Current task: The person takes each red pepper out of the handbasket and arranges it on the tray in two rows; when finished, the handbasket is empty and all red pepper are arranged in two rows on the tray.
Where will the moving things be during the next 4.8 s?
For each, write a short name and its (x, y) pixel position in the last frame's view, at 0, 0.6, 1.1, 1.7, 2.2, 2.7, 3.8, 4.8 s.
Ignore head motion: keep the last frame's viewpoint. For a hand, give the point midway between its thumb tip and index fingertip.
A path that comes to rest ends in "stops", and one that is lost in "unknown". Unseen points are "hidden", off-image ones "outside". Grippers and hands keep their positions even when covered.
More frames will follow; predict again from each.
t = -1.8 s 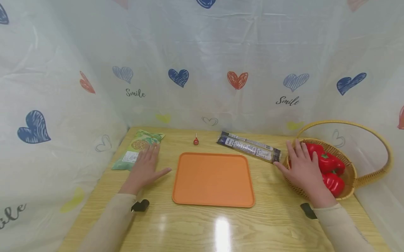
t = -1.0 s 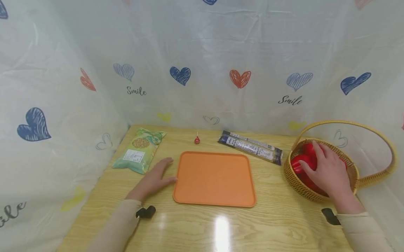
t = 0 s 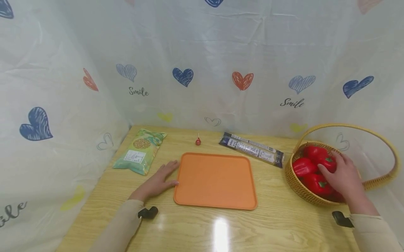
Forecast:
red bell pepper: (326, 163) (326, 165) (327, 164) (329, 160) (327, 157) (317, 159) (284, 160) (252, 162)
right hand: (327, 159) (328, 163) (328, 162) (330, 158) (327, 155) (317, 157) (284, 159) (251, 162)

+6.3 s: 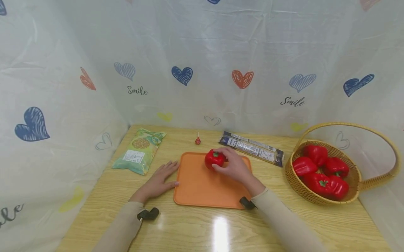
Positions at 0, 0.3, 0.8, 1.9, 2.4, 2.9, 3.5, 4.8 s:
red bell pepper: (215, 160) (208, 158) (200, 156) (192, 155) stops
right hand: (212, 160) (204, 158) (196, 156) (187, 154) (187, 154) (187, 154) (194, 154) (223, 157)

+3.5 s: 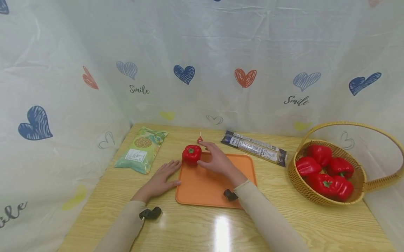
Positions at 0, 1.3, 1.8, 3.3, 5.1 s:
right hand: (196, 153) (225, 157) (236, 160) (290, 166) (316, 182)

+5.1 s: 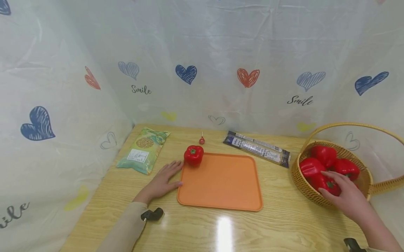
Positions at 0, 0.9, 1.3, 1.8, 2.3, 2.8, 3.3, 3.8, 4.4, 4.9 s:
red bell pepper: (325, 184) (324, 183) (327, 181) (327, 177) (324, 172) (314, 168) (299, 167) (284, 166) (267, 165) (254, 164)
right hand: (321, 184) (319, 183) (323, 180) (323, 174) (322, 168) (312, 166) (297, 165) (281, 165) (263, 165) (250, 163)

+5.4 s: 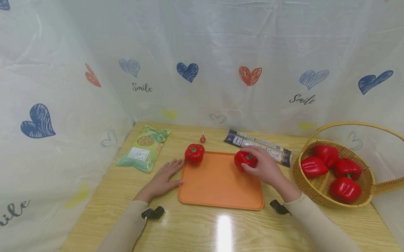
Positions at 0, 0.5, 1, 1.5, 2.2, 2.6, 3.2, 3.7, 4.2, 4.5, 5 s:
red bell pepper: (245, 160) (235, 158) (225, 156) (221, 155) stops
right hand: (240, 159) (230, 158) (220, 156) (216, 155) (214, 154) (214, 153) (217, 153) (223, 153) (234, 153) (242, 155) (262, 157)

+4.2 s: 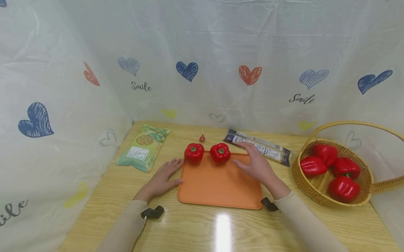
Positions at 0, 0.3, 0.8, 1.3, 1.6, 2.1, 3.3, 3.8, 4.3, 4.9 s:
right hand: (234, 153) (242, 155) (262, 157) (286, 158) (301, 159) (314, 160) (315, 162) (315, 164) (317, 165) (314, 166)

